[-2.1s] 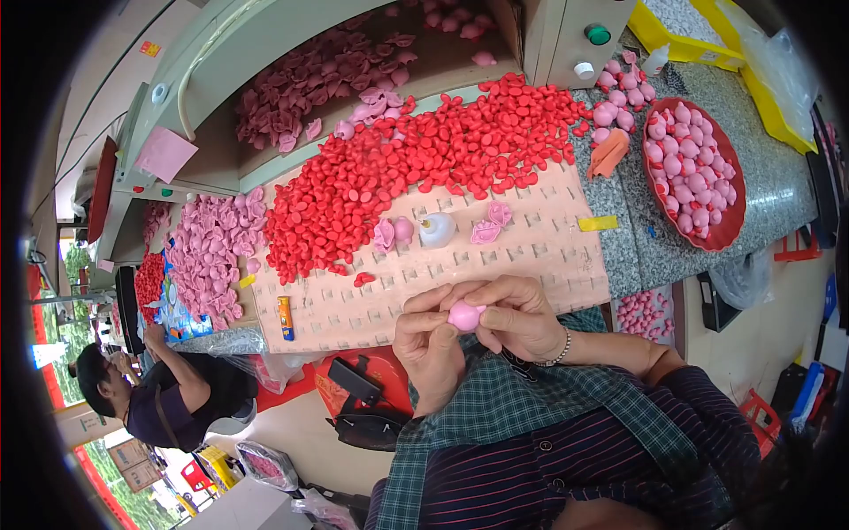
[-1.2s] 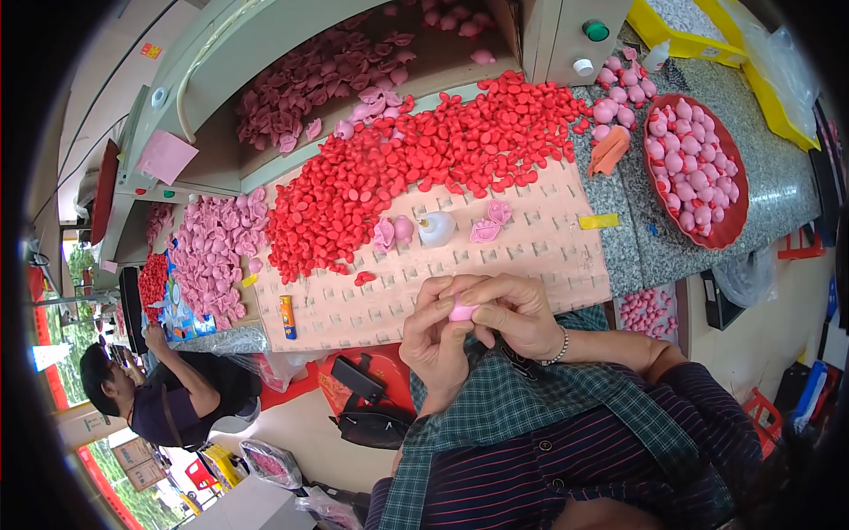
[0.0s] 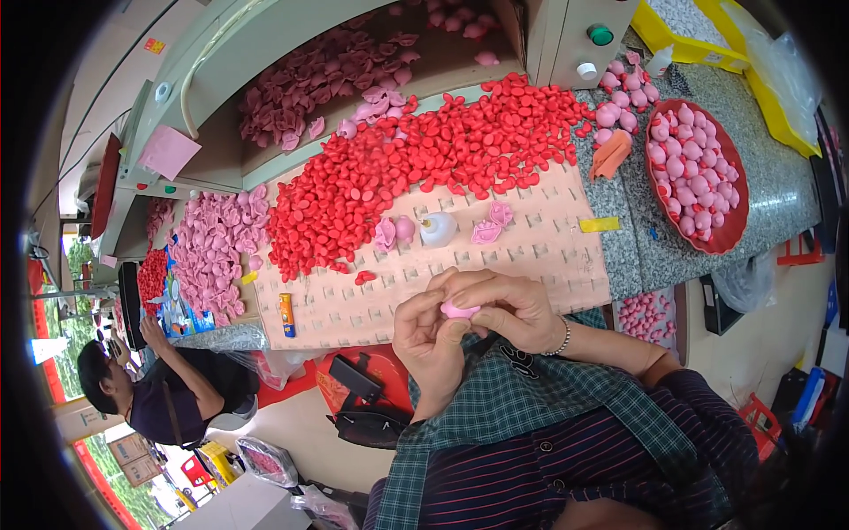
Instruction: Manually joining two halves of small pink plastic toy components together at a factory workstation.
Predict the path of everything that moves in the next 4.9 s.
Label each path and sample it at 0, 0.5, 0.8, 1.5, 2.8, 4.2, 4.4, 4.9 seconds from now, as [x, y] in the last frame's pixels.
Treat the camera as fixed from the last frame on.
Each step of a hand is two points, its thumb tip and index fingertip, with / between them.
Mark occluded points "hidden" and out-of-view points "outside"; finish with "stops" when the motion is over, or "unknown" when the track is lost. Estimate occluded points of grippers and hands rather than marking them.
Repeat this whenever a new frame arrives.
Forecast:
pink toy with red feet: [459, 310] [458, 310] [457, 310] [476, 295] [446, 306] [466, 304] [471, 303] [474, 308]
left hand: [463, 321]/[432, 293] [460, 322]/[431, 290] [459, 320]/[428, 288] [481, 304]/[464, 279] [442, 314]/[437, 309] [457, 311]/[445, 308] [465, 318]/[448, 312] [475, 317]/[460, 312]
right hand: [475, 315]/[455, 304] [473, 314]/[453, 305] [472, 313]/[454, 304] [491, 278]/[467, 280] [466, 310]/[456, 291] [475, 317]/[463, 289] [481, 316]/[465, 291] [480, 318]/[471, 294]

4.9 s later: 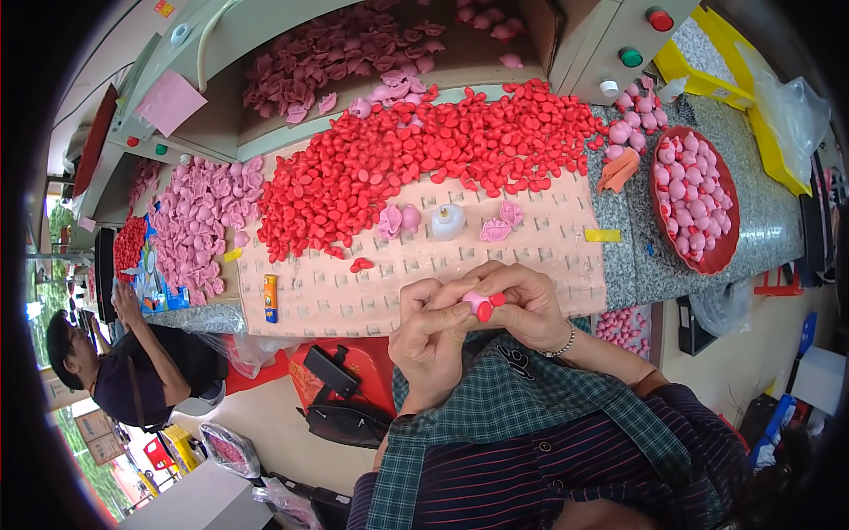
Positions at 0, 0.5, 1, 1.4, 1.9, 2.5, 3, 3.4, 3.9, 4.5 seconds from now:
pink toy with red feet: [482, 305] [473, 300] [451, 300] [465, 302] [477, 296] [476, 307] [475, 315] [473, 325] [476, 316] [478, 307]
left hand: [483, 314]/[468, 308] [471, 310]/[457, 304] [434, 306]/[430, 299] [444, 305]/[424, 302] [467, 314]/[443, 287] [465, 313]/[456, 307] [470, 329]/[453, 301] [467, 333]/[460, 304] [458, 320]/[457, 299] [459, 319]/[457, 294]
right hand: [486, 316]/[480, 290] [483, 317]/[471, 289] [470, 313]/[467, 292] [495, 289]/[473, 268] [490, 307]/[475, 274] [482, 327]/[475, 292] [476, 329]/[474, 302] [472, 342]/[472, 311] [472, 330]/[472, 304] [479, 326]/[478, 293]

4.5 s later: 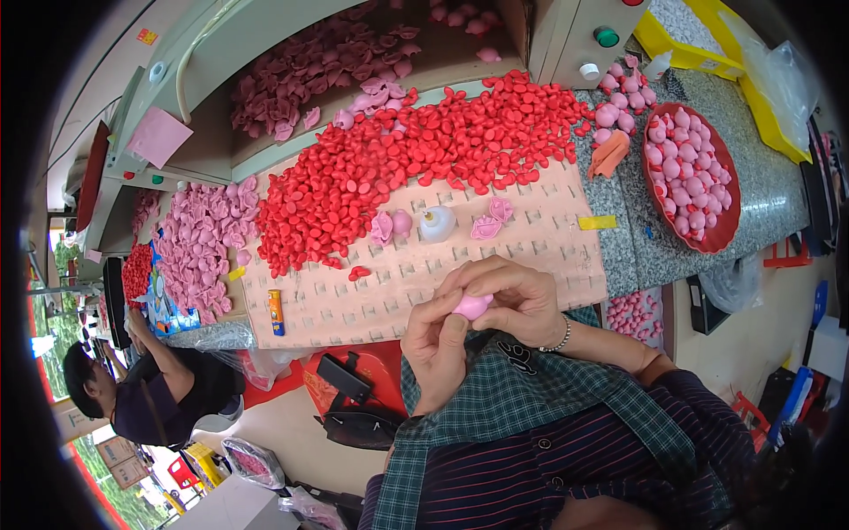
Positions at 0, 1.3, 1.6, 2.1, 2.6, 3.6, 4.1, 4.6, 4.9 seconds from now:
pink toy with red feet: [472, 306] [467, 315] [467, 310] [463, 303] [460, 300] [674, 150] hidden hidden hidden
red plastic feet piece: [358, 273] [358, 273] [358, 273] [358, 273] [358, 273] [358, 273] [358, 273] [413, 281] [447, 286]
pink toy half shell: [486, 228] [486, 228] [486, 228] [486, 228] [486, 228] [486, 228] [486, 228] [482, 237] [483, 259]
left hand: [454, 319]/[450, 295] [446, 328]/[441, 308] [447, 324]/[446, 305] [456, 323]/[441, 289] [441, 307]/[439, 287] [441, 280]/[432, 268] [397, 280]/[376, 273] [395, 275]/[388, 267] [447, 293]/[437, 272]
right hand: [475, 325]/[470, 293] [478, 331]/[470, 305] [478, 325]/[470, 309] [474, 317]/[464, 300] [472, 313]/[469, 290] [669, 159]/[684, 137] [523, 230]/[520, 203] [493, 257]/[475, 245] [489, 271]/[477, 250]

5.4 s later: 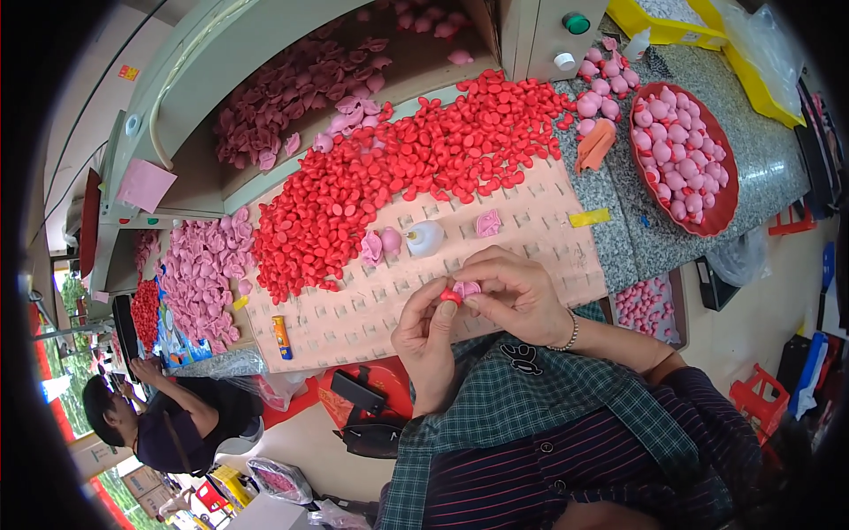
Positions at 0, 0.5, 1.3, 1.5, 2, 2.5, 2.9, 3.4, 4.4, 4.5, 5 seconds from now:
red plastic feet piece: [451, 297] [451, 297] [453, 299] [452, 295] [451, 294] [442, 294] [438, 311] [431, 305] [423, 306] [422, 306] [434, 313]
pink toy half shell: [467, 289] [466, 299] [465, 288] [462, 286] [462, 284] [455, 286] [453, 307] [448, 316] [441, 318] [440, 318] [447, 318]
left hand: [449, 303]/[441, 281] [455, 301]/[450, 280] [466, 316]/[449, 289] [460, 305]/[437, 281] [459, 306]/[445, 279] [451, 310]/[437, 281] [428, 318]/[429, 295] [428, 312]/[448, 309] [418, 313]/[441, 304] [416, 313]/[439, 304] [423, 311]/[449, 289]
right hand: [474, 299]/[459, 275] [473, 307]/[455, 288] [472, 296]/[459, 287] [471, 287]/[458, 284] [468, 294]/[456, 289] [459, 296]/[448, 291] [455, 316]/[443, 298] [461, 335]/[449, 305] [454, 340]/[431, 307] stops

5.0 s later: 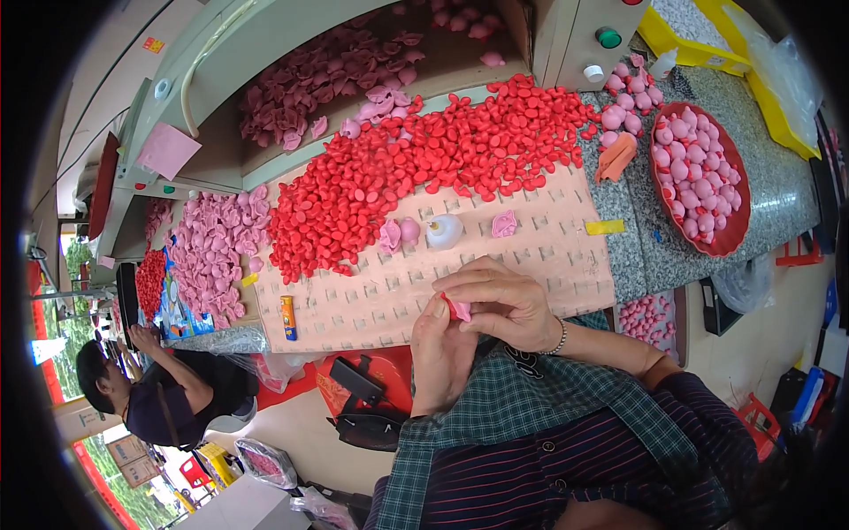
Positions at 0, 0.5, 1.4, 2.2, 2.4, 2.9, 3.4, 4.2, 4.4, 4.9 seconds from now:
red plastic feet piece: [447, 305] [455, 302] [518, 269] [493, 274] stops
pink toy half shell: [460, 310] [469, 309] [515, 253] [492, 260] [488, 257] [485, 260] stops
white glue bottle: [443, 231] [443, 231] [438, 255] [422, 298] [424, 306] [424, 305] [422, 308] [422, 306] stops
left hand: [436, 302]/[463, 283] [446, 303]/[469, 278] [455, 260]/[418, 232] [405, 305]/[416, 276] [415, 310]/[411, 282] [427, 300]/[413, 286] [427, 300]/[411, 289] [427, 297]/[414, 288] [427, 295]/[414, 287] [421, 292]/[410, 286]
right hand: [463, 331]/[450, 296] [473, 325]/[455, 294] [539, 251]/[508, 232] [516, 262]/[482, 238] [510, 261]/[478, 237] [507, 264]/[475, 241] [506, 266]/[472, 244] stops

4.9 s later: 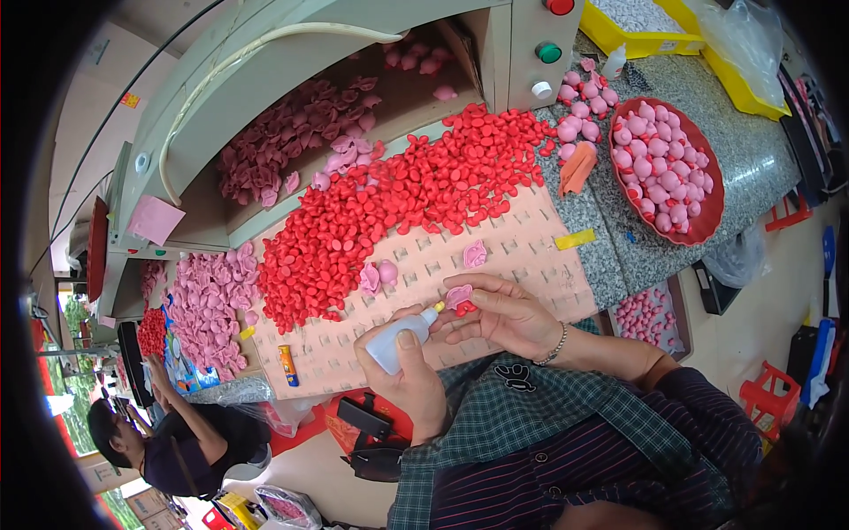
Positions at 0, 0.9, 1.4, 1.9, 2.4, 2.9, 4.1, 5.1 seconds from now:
white glue bottle: [399, 341] [395, 342] [392, 347] [394, 350] [395, 350] [395, 353] [403, 356] [406, 358]
left hand: [402, 330]/[393, 325] [397, 333]/[387, 323] [400, 336]/[384, 333] [401, 338]/[383, 336] [403, 338]/[385, 336] [405, 339]/[385, 338] [413, 341]/[391, 341] [421, 342]/[396, 342]

